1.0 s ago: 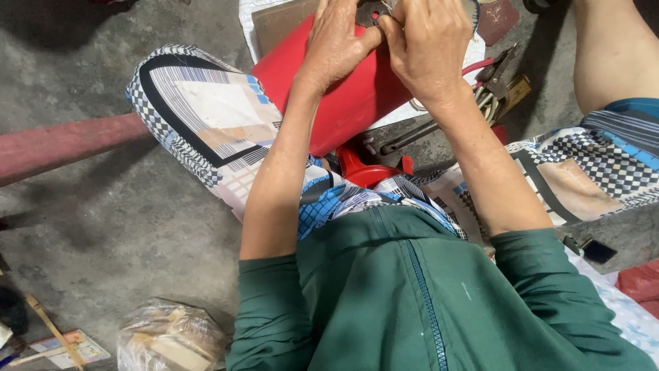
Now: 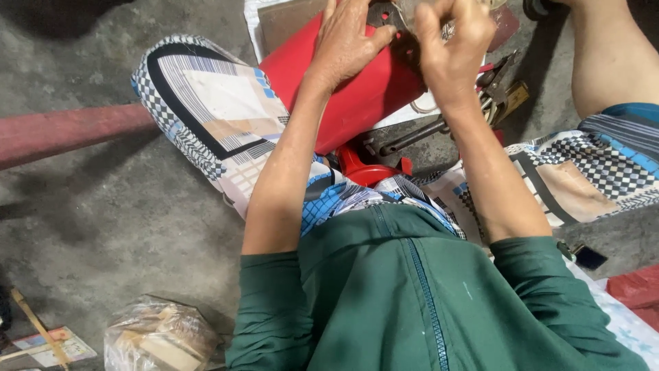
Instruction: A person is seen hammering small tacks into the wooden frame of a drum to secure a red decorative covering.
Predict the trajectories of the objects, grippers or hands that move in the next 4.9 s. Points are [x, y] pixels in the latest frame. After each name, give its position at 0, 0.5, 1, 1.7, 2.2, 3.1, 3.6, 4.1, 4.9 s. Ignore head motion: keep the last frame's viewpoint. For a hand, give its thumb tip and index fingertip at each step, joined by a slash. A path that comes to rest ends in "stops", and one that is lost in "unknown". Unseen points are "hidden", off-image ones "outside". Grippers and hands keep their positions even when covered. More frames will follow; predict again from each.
left hand: [388, 33]/[386, 0] [378, 37]/outside [385, 38]/outside [395, 43]/outside [397, 44]/outside [391, 42]/[382, 8] [393, 41]/[377, 7] [383, 35]/[381, 16] [387, 21]/[382, 15]
right hand: [415, 7]/[423, 21] outside/[401, 0] unknown

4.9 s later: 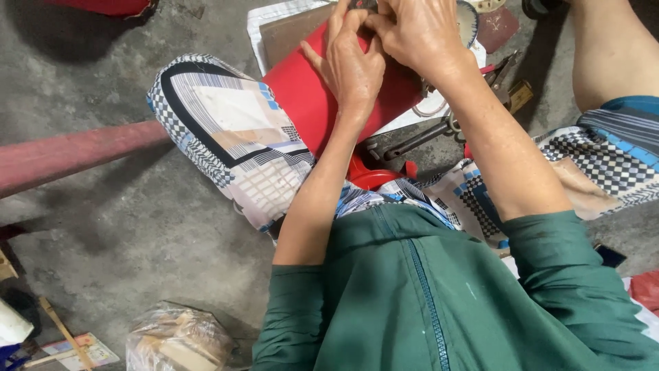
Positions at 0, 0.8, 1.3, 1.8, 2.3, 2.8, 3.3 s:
dark metal claw hammer: [424, 137] [424, 137] [424, 137] [428, 145] [492, 123] [496, 151] [521, 93]
large metal scissors: [495, 106] [495, 106] [495, 106] [495, 106] [515, 86] [531, 69] [531, 69]

